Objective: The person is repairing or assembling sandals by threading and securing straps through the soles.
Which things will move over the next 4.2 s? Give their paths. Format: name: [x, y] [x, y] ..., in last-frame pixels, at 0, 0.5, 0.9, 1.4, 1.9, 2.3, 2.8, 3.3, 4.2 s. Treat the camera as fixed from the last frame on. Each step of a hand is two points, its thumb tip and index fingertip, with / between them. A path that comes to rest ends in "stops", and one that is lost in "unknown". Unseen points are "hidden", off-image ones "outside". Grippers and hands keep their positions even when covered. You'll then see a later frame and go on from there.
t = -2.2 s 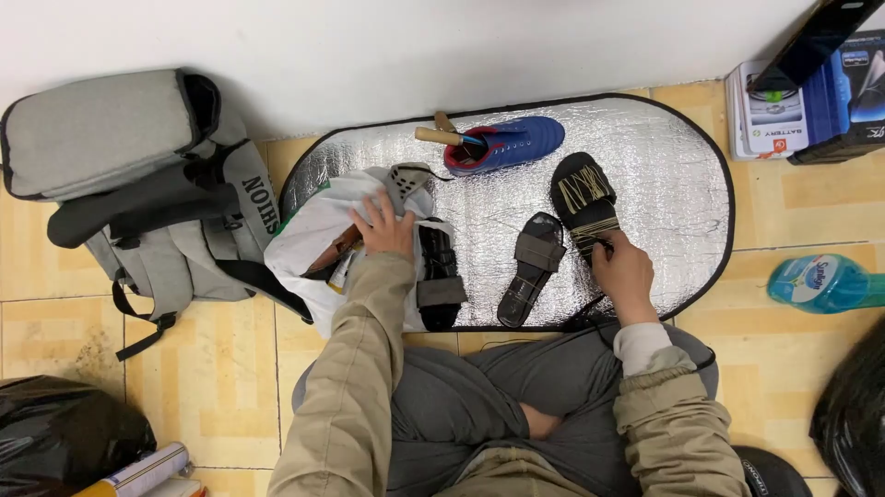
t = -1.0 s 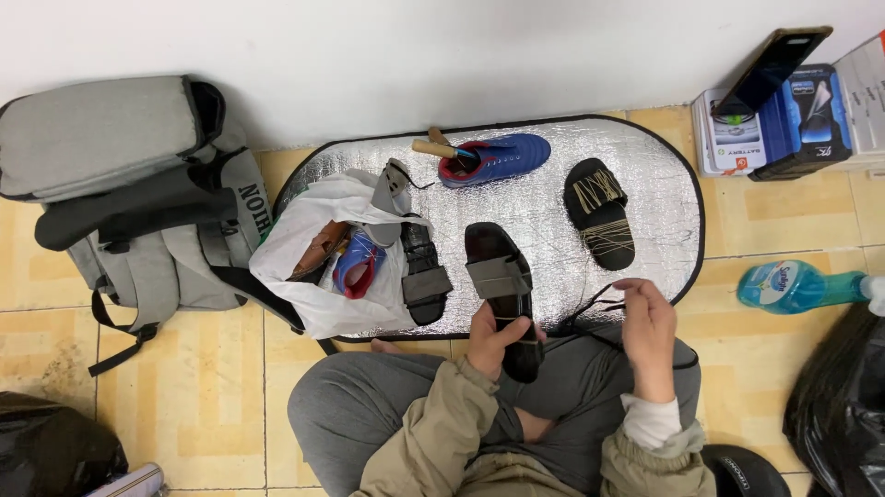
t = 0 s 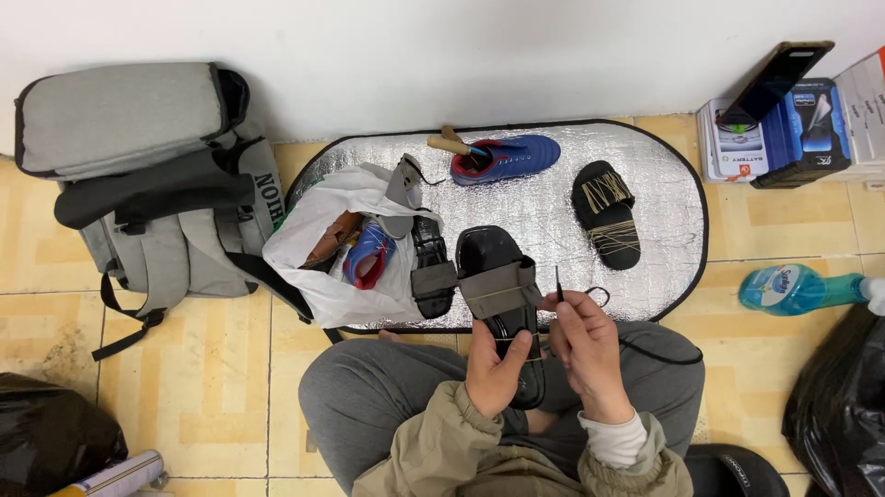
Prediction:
black sandal with grey strap: [501, 311] [512, 321] [518, 331] [508, 336] [505, 319] [505, 336] [497, 325] [500, 317] [501, 314]
black shoelace: [629, 345] [625, 343] [631, 345] [624, 344] [621, 342] [621, 342] [624, 342] [610, 335] [609, 335]
left hand: [524, 334]/[498, 290] [525, 332]/[513, 297] [518, 324]/[520, 305] [526, 325]/[527, 309] [507, 314]/[506, 321] [534, 334]/[501, 332] [509, 316]/[489, 326] [497, 314]/[491, 325] [496, 323]/[503, 331]
right hand: [564, 305]/[549, 299] [544, 320]/[545, 298] [558, 310]/[553, 314] [550, 312]/[535, 309] [547, 315]/[536, 331] [544, 311]/[532, 323] [562, 308]/[546, 298] [521, 328]/[517, 330] [517, 323]/[519, 320]

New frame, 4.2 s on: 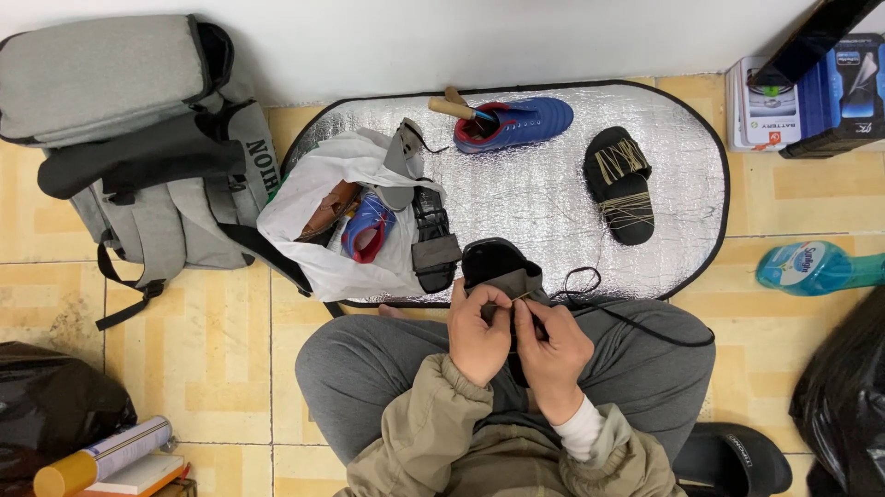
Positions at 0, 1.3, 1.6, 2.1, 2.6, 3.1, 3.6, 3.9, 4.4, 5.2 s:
black sandal with grey strap: [503, 293] [486, 242] [494, 250] [473, 277] [460, 276] [450, 271] [469, 257] [472, 254] [485, 242] [480, 247]
left hand: [498, 301]/[505, 310] [489, 297]/[495, 286] [508, 307]/[502, 275] [502, 323]/[505, 288] [503, 303]/[504, 293] [476, 284]/[467, 259] [478, 290]/[475, 304] [480, 284]/[451, 288] [495, 289]/[503, 296] [504, 312]/[483, 316]
right hand: [519, 302]/[522, 299] [530, 315]/[527, 290] [529, 324]/[550, 296] [524, 334]/[559, 328] [514, 339]/[523, 308] [509, 328]/[512, 304] [522, 318]/[520, 297] [523, 319]/[526, 293] [524, 318]/[534, 299] [557, 305]/[539, 317]

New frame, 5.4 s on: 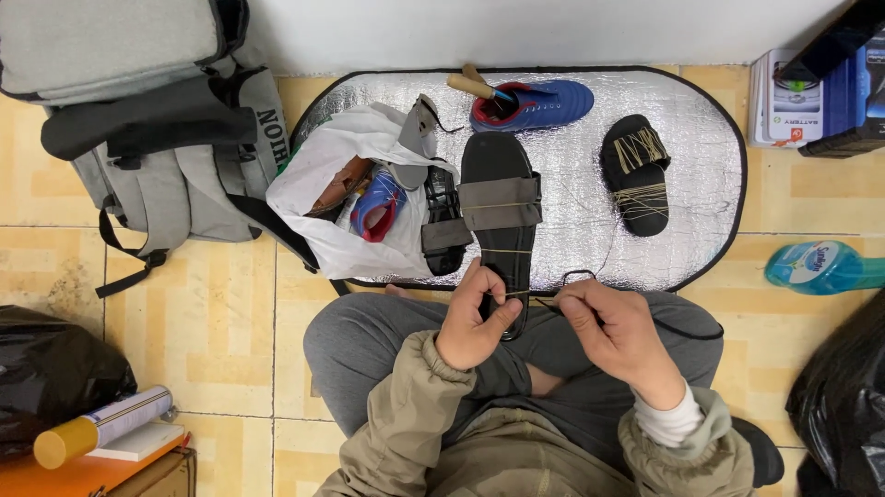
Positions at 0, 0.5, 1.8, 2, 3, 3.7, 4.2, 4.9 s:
black shoelace: [664, 324] [694, 342] [661, 329] [652, 325] [640, 314] [636, 308] [637, 311] [644, 313]
left hand: [522, 302]/[500, 306] [520, 319]/[497, 328] [508, 309]/[488, 319] [509, 308]/[486, 314] [509, 324]/[489, 320] [514, 306]/[488, 321] [521, 310]/[496, 316] [516, 309]/[488, 320]
right hand: [564, 294]/[552, 305] [546, 295]/[535, 304] [532, 294]/[511, 294] [534, 294]/[515, 284] [515, 305]/[513, 307] [528, 308]/[511, 307] [517, 295]/[521, 294] [541, 292]/[526, 307]

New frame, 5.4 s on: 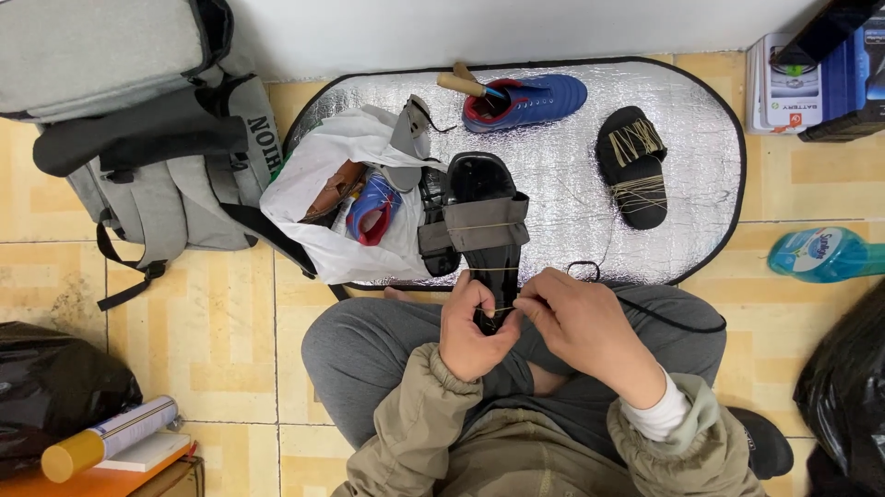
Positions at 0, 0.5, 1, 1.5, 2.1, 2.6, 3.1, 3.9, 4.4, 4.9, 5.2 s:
black sandal with grey strap: [487, 240] [483, 242] [478, 244] [480, 244] [480, 245] [494, 247] [511, 252] [500, 254] [515, 256] [535, 253] [534, 254]
left hand: [515, 308]/[487, 320] [502, 318]/[488, 315] [496, 310]/[481, 319] [506, 313]/[481, 321] [500, 315]/[478, 323] [512, 323]/[489, 326] [519, 325]/[496, 328] [512, 320]/[492, 340] [531, 334]/[501, 339] [530, 321]/[513, 333] [546, 327]/[515, 333]
right hand: [523, 298]/[527, 304] [522, 324]/[510, 317] [551, 346]/[510, 320] [519, 315]/[519, 321] [516, 318]/[517, 333] [515, 312]/[504, 314] [521, 321]/[534, 323] [524, 328]/[527, 321] [530, 328]/[532, 323] [544, 323]/[543, 329] [544, 320]/[542, 329]

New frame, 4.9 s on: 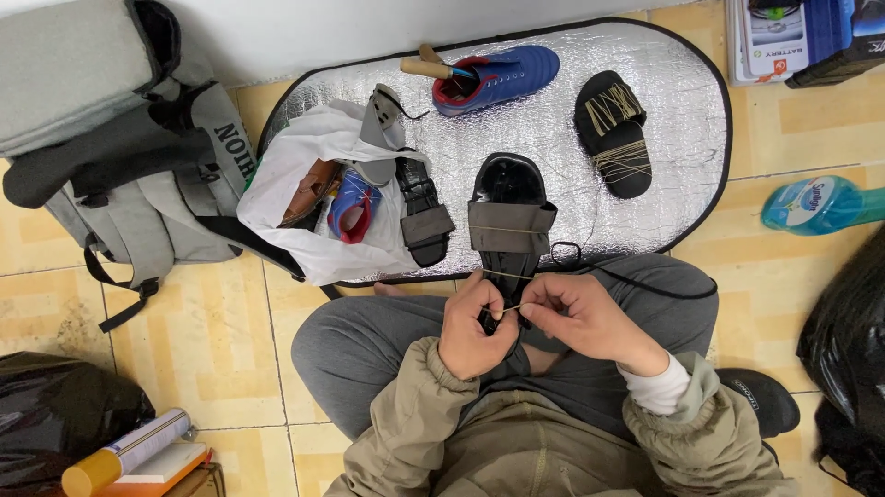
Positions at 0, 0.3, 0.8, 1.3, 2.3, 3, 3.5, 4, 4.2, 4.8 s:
black shoelace: [622, 279] [622, 279] [619, 278] [622, 283] [618, 281] [617, 280] [620, 281] [627, 283] [627, 284] [652, 297]
right hand: [523, 307]/[523, 313] [524, 304]/[523, 313] [521, 322]/[516, 317] [514, 298]/[508, 285] [506, 299]/[501, 292] [512, 295]/[519, 299] [518, 308]/[518, 310] [524, 302]/[499, 290] [519, 298]/[504, 293] [535, 289]/[521, 300]

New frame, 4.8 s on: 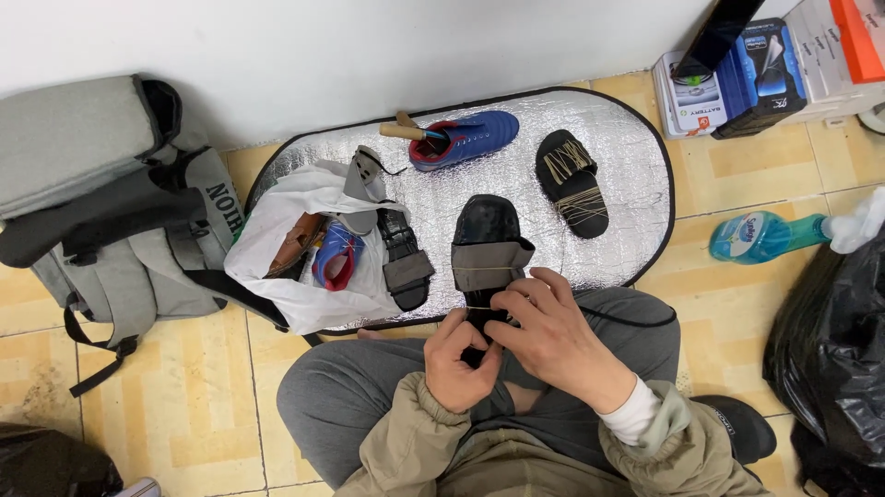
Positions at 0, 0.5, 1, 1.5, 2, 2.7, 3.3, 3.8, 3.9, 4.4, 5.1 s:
black sandal with grey strap: [489, 272] [492, 274] [499, 275] [499, 272] [490, 275] [475, 271] [474, 270] [482, 265] [475, 256] [407, 212] [459, 154]
black shoelace: [608, 319] [618, 322] [622, 329] [620, 329] [534, 307] [590, 277] [598, 321] [625, 326] [516, 308] [649, 144] [489, 215]
left hand: [491, 337]/[477, 355] [501, 339]/[482, 359] [503, 341]/[484, 358] [498, 343]/[481, 358] [494, 333]/[476, 355] [485, 332]/[469, 353] [480, 331]/[467, 353] [485, 336]/[467, 356] [480, 331]/[458, 352] [423, 280]/[399, 304] [462, 228]/[448, 245]
right hand: [506, 318]/[494, 329] [523, 317]/[489, 305] [511, 309]/[509, 317] [520, 323]/[510, 342] [549, 281]/[539, 277] [661, 239]/[664, 243] [494, 329]/[489, 330] [524, 301]/[514, 310] [544, 274]/[534, 285] outside/[872, 115] [498, 220]/[494, 214]

